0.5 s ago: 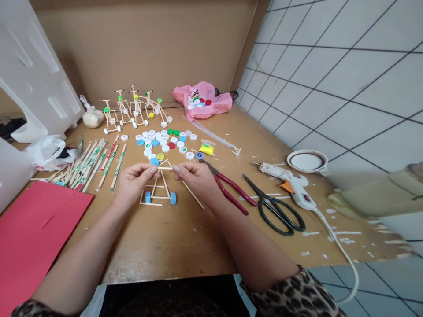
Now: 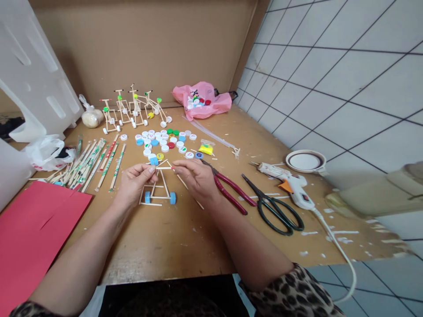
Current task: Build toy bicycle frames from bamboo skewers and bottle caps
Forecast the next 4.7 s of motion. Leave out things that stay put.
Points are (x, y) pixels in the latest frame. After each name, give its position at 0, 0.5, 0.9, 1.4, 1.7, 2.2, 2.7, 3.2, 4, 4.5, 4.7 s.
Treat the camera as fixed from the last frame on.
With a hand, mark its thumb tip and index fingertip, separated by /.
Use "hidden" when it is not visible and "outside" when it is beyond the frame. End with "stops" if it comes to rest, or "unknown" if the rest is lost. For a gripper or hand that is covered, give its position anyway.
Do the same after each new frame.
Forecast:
left hand: (159, 167)/(155, 173) (163, 170)/(159, 174) (160, 168)/(159, 174) (163, 171)/(160, 168) (163, 169)/(158, 173) (163, 171)/(160, 169) (162, 171)/(159, 170) (163, 168)/(158, 169) (164, 169)/(159, 172) (155, 164)/(159, 163) (163, 170)/(159, 170)
right hand: (175, 164)/(170, 171) (173, 161)/(179, 181) (173, 164)/(181, 180) (175, 162)/(181, 180) (171, 165)/(179, 182) (173, 163)/(180, 183) (171, 161)/(175, 182) (183, 152)/(177, 177) (171, 161)/(174, 182) stops

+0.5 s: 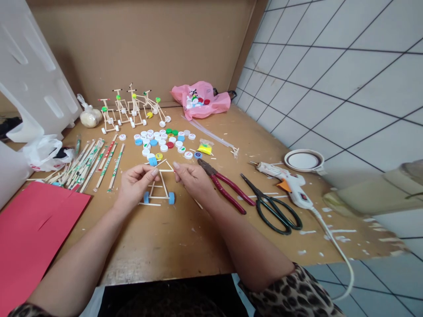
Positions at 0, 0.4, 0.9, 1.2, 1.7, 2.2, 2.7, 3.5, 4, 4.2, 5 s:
left hand: (161, 170)/(157, 174) (159, 168)/(158, 174) (161, 170)/(159, 168) (161, 169)/(157, 172) (161, 170)/(158, 168) (160, 171)/(158, 170) (161, 168)/(156, 169) (162, 169)/(158, 172) (153, 163)/(158, 163) (161, 170)/(157, 170) (155, 162)/(157, 175)
right hand: (172, 160)/(178, 181) (172, 164)/(179, 180) (173, 162)/(180, 179) (169, 165)/(178, 181) (171, 162)/(178, 182) (170, 160)/(174, 182) (182, 151)/(175, 177) (169, 161)/(173, 181) (171, 161)/(176, 180) (170, 162)/(176, 181) (168, 166)/(173, 182)

